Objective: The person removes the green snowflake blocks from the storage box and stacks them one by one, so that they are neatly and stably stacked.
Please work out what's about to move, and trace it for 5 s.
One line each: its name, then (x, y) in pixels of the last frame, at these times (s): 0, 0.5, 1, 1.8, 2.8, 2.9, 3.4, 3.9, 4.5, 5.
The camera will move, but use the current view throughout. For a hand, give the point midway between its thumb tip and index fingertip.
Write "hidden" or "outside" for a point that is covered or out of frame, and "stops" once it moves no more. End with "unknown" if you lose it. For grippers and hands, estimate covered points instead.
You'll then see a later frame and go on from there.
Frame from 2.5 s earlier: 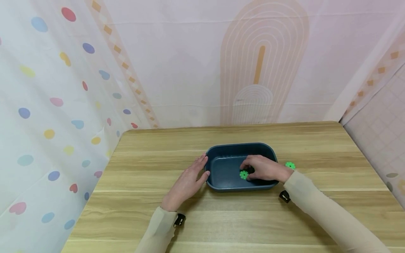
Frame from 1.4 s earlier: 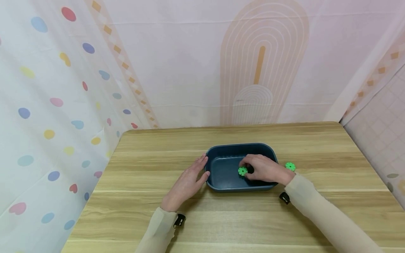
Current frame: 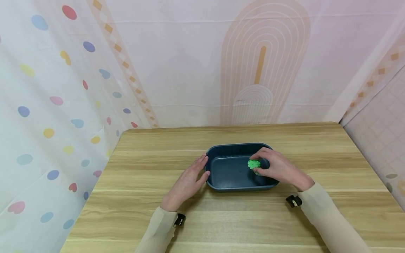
green snowflake block: (252, 164) (260, 162) (269, 160) (280, 158) (290, 160) (290, 161) (291, 164) stops
right hand: (243, 165) (250, 163) (258, 161) (270, 158) (280, 161) (280, 161) (280, 165) stops

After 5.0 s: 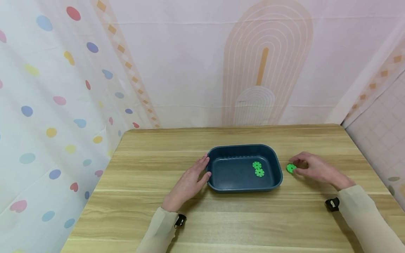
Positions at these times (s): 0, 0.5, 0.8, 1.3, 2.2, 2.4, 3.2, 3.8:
green snowflake block: (257, 165) (257, 165) (257, 165) (257, 165) (257, 165) (257, 165) (249, 167) (247, 167)
right hand: (280, 166) (276, 158) (269, 157) (254, 160) (240, 166) (238, 167) (233, 170) (236, 165)

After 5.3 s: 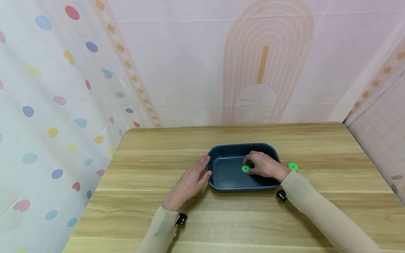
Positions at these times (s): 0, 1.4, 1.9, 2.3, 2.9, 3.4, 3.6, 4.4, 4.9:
green snowflake block: (246, 169) (247, 164) (250, 162) (254, 161) (267, 159) (278, 157) (282, 157) (289, 157) (293, 160)
right hand: (235, 168) (237, 164) (240, 163) (244, 162) (256, 160) (267, 157) (270, 157) (278, 158) (281, 160)

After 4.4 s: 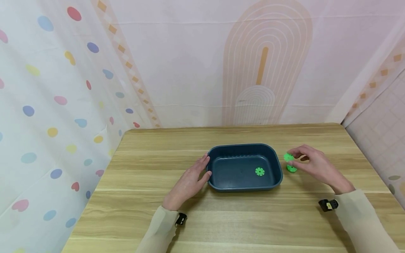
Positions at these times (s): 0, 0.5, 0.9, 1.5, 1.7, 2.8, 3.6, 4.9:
green snowflake block: (289, 157) (292, 160) (294, 162) (293, 164) stops
right hand: (277, 158) (280, 160) (283, 162) (283, 165) (282, 165) (281, 167) (281, 167) (269, 159)

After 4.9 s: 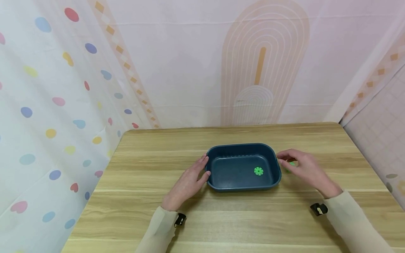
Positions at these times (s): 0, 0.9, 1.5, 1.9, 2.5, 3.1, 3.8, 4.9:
green snowflake block: (258, 171) (258, 171) (258, 171) (251, 172) (248, 171) (245, 172) (245, 173) (246, 167)
right hand: (267, 158) (244, 167) (238, 171) (233, 172) (237, 170) (235, 171) (234, 173) (236, 167)

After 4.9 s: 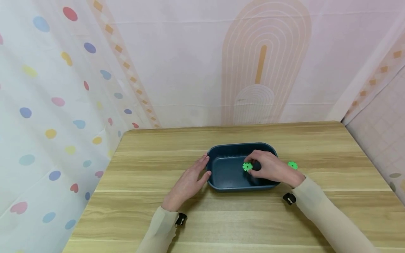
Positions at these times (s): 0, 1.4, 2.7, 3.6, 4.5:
green snowflake block: (247, 167) (270, 161) (290, 160) (293, 163) (292, 164)
right hand: (237, 167) (259, 162) (278, 161) (282, 164) (282, 165)

